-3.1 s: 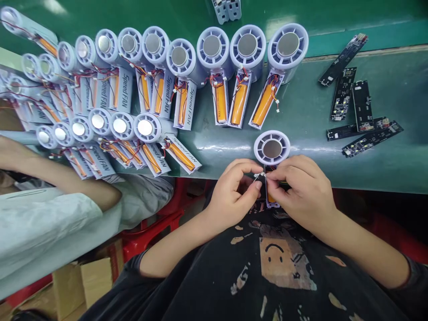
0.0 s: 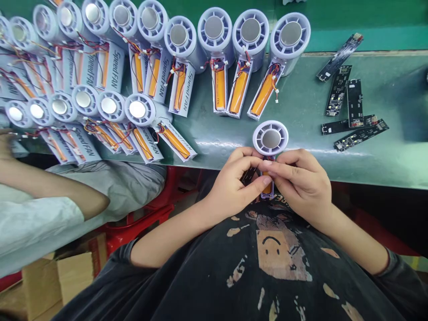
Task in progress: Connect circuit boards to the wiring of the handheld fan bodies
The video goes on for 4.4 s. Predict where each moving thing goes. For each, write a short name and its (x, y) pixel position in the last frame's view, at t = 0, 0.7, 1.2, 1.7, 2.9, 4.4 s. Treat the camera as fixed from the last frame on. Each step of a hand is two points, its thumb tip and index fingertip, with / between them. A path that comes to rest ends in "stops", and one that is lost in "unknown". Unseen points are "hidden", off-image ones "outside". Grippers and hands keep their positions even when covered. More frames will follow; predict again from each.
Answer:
lavender handheld fan body: (270, 154) (270, 155) (268, 155) (271, 155) (272, 154) (284, 135)
narrow black circuit board: (257, 171) (258, 174) (257, 172) (258, 174) (263, 172) (296, 186)
left hand: (270, 178)/(270, 170) (262, 175)/(265, 172) (260, 178)/(259, 163) (257, 176)/(268, 167) (264, 179)/(271, 168) (275, 158)/(290, 155)
right hand: (275, 171)/(259, 166) (270, 173)/(267, 173) (270, 172)/(268, 172) (277, 168)/(274, 176) (270, 170)/(274, 175) (288, 185)/(275, 182)

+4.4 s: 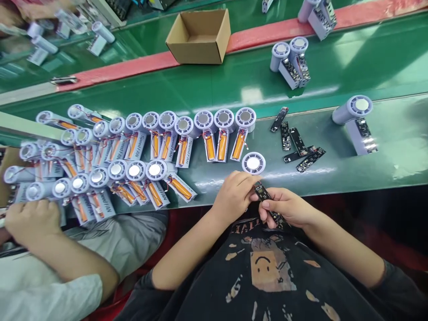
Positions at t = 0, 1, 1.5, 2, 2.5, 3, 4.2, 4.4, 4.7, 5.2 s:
lavender handheld fan body: (253, 169) (253, 176) (249, 172) (251, 171) (253, 180) (250, 179) (252, 183) (253, 183) (279, 170) (348, 126)
narrow black circuit board: (267, 203) (267, 202) (264, 199) (270, 192) (270, 188) (271, 185) (270, 191) (270, 190) (294, 184) (355, 138)
left hand: (251, 187)/(261, 182) (251, 191)/(252, 192) (244, 182)/(246, 183) (246, 173)/(264, 154) (247, 177)/(257, 161) (249, 186)/(252, 181) (258, 186)/(259, 174) (258, 186)/(260, 174) (253, 199)/(257, 167) (244, 174)/(247, 165)
right hand: (260, 204)/(255, 204) (259, 199)/(258, 207) (253, 195)/(253, 202) (259, 187)/(258, 193) (259, 187)/(260, 185) (266, 186)/(260, 179) (267, 191)/(262, 182) (262, 191)/(259, 180) (286, 184)/(286, 177) (334, 139)/(352, 126)

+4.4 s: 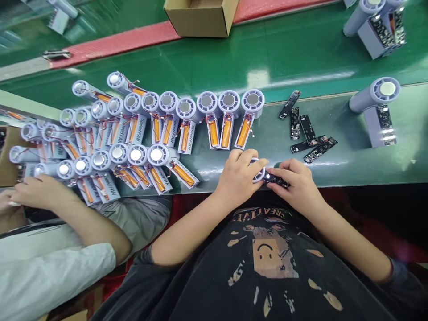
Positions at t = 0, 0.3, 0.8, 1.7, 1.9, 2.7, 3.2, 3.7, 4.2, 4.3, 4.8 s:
lavender handheld fan body: (259, 172) (285, 161) (367, 114) (366, 118) stops
narrow black circuit board: (276, 180) (302, 175) (376, 126) (383, 133) stops
lavender handheld fan body: (249, 116) (249, 116) (249, 116) (264, 150) (264, 150) (273, 156) (257, 151) stops
narrow black circuit board: (308, 130) (308, 130) (308, 130) (277, 185) (271, 184) (246, 160) (247, 162) (250, 163) (241, 166) (238, 167) (242, 166)
left hand: (263, 175)/(266, 163) (257, 188)/(264, 155) (249, 162)/(253, 153) (257, 156)/(269, 142) (256, 167)/(270, 153) (259, 160)/(262, 161) (264, 161)/(262, 164) (256, 164)/(255, 167) (247, 170)/(248, 164) (241, 167)/(242, 167) (249, 168)/(248, 170)
right hand: (267, 180)/(264, 169) (293, 174)/(293, 167) (351, 127)/(374, 113) (287, 180)/(282, 166) (281, 185)/(277, 175) (289, 145)/(286, 147) (268, 165)/(261, 160) (261, 164)/(258, 165) (259, 163)/(255, 165) (258, 164)/(255, 166) (253, 166)/(251, 169)

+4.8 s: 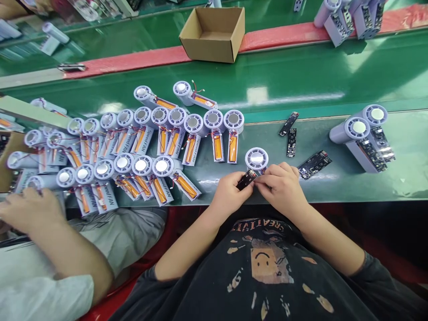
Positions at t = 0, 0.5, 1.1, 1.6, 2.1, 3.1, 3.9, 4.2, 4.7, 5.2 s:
lavender handheld fan body: (258, 167) (262, 170) (259, 168) (259, 168) (259, 169) (259, 169) (263, 174) stops
narrow black circuit board: (245, 180) (245, 182) (245, 183) (245, 186) (245, 187) (246, 187) (244, 188) (244, 190) (250, 186) (249, 189)
left hand: (251, 182)/(250, 184) (248, 185)/(252, 176) (242, 188)/(252, 175) (242, 188)/(254, 176) (243, 189)/(255, 176) (249, 192)/(250, 179) (248, 191)/(249, 173) (244, 195)/(251, 178) (246, 194)/(257, 181) (255, 193)/(257, 179)
right hand: (255, 180)/(253, 183) (261, 178)/(259, 182) (260, 177)/(261, 186) (261, 177)/(261, 186) (260, 177)/(262, 186) (256, 178)/(257, 184) (275, 177)/(273, 172) (275, 171)/(274, 166) (265, 185)/(256, 178) (263, 183)/(260, 186)

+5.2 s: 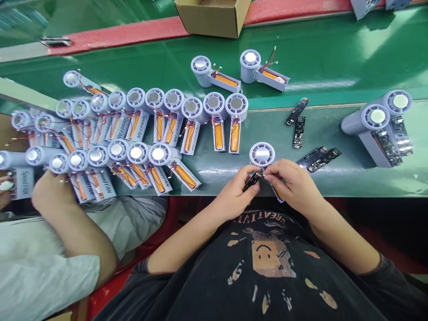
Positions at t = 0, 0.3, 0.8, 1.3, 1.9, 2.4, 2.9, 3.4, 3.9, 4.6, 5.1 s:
lavender handheld fan body: (266, 166) (266, 165) (266, 166) (268, 166) (269, 169) (268, 167) (267, 166) (268, 167) (267, 166) (268, 166) (265, 175)
narrow black circuit board: (251, 181) (254, 180) (258, 181) (256, 181) (254, 181) (254, 180) (253, 177) (256, 177) (264, 181) (275, 186) (283, 197)
left hand: (257, 186)/(260, 170) (257, 184)/(263, 172) (260, 189)/(267, 169) (260, 185)/(265, 173) (255, 184)/(262, 171) (255, 183)/(267, 174) (258, 177)/(259, 177) (256, 179)/(259, 169) (255, 181)/(266, 172) (260, 206)/(270, 169) (257, 190)/(269, 185)
right hand: (267, 175)/(263, 179) (265, 174)/(262, 175) (265, 174)/(262, 176) (267, 175)/(268, 179) (282, 177)/(279, 175) (269, 179)/(265, 171) (265, 176)/(262, 177) (266, 174)/(263, 176) (268, 174)/(264, 177) (270, 189)/(276, 198) (274, 194)/(272, 202)

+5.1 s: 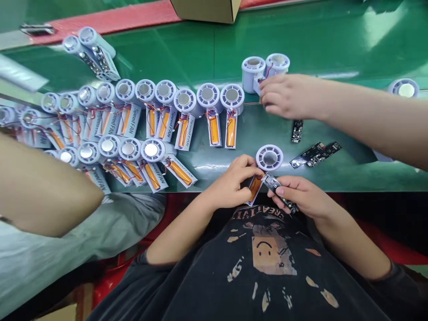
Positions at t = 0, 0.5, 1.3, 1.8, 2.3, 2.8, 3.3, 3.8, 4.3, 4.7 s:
narrow black circuit board: (281, 193) (279, 189) (278, 184) (275, 176) (281, 173) (287, 182) (282, 182) stops
left hand: (254, 186)/(266, 181) (254, 176)/(259, 175) (257, 165)/(252, 170) (255, 175)/(260, 167) (248, 166)/(275, 153) (265, 177)/(269, 160) (264, 178)/(270, 162) (265, 178)/(271, 161) (264, 178)/(269, 160) (270, 183)/(275, 165)
right hand: (271, 191)/(269, 198) (274, 186)/(270, 194) (274, 179)/(272, 176) (276, 181)/(272, 176) (282, 176)/(276, 170) (288, 183)/(277, 177) (283, 181)/(273, 176) (283, 180)/(273, 178) (290, 190)/(280, 185) (286, 188)/(279, 182)

